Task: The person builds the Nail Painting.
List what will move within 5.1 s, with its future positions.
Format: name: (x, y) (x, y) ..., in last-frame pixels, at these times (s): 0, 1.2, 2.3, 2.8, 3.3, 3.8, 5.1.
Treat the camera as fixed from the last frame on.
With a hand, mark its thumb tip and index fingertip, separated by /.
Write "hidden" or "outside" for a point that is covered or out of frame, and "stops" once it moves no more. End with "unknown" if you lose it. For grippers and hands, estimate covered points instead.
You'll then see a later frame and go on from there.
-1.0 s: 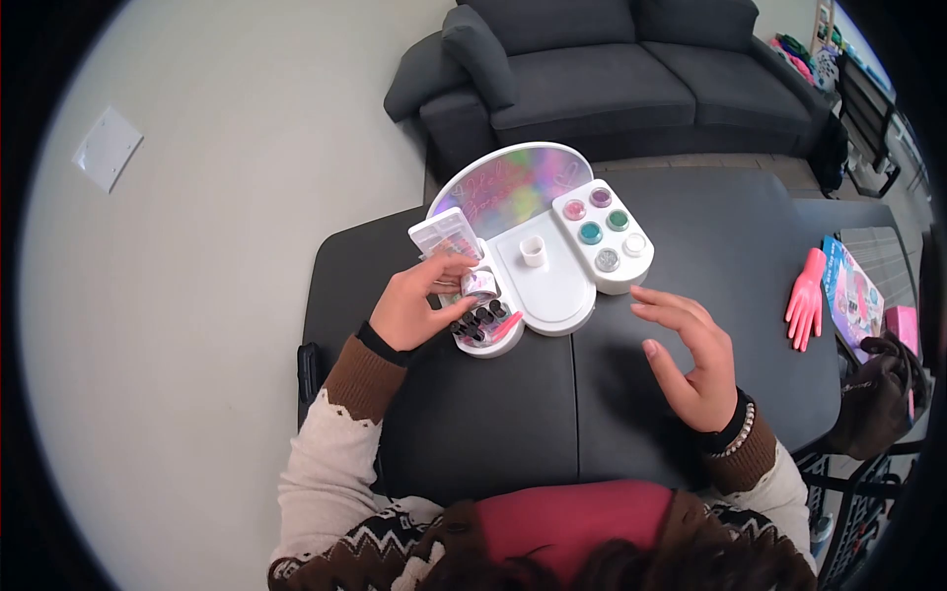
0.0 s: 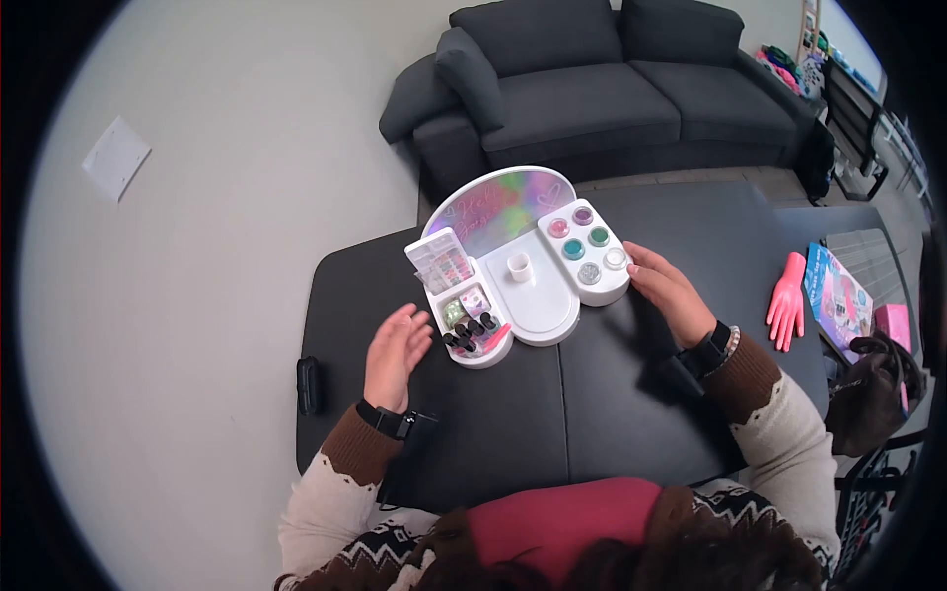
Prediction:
pink plastic practice hand: (787, 301) (730, 257) (522, 257) (528, 261) (540, 274) stops
white nail salon station: (519, 272) (540, 275) hidden (523, 274) (532, 273) stops
left hand: (401, 309)/(410, 300) (422, 307)/(439, 291) unknown
right hand: (632, 261)/(620, 244) (721, 249)/(733, 202) (501, 282)/(521, 220) (501, 280)/(515, 230) (654, 234)/(633, 232) (678, 251)/(639, 241) (696, 253)/(689, 299)

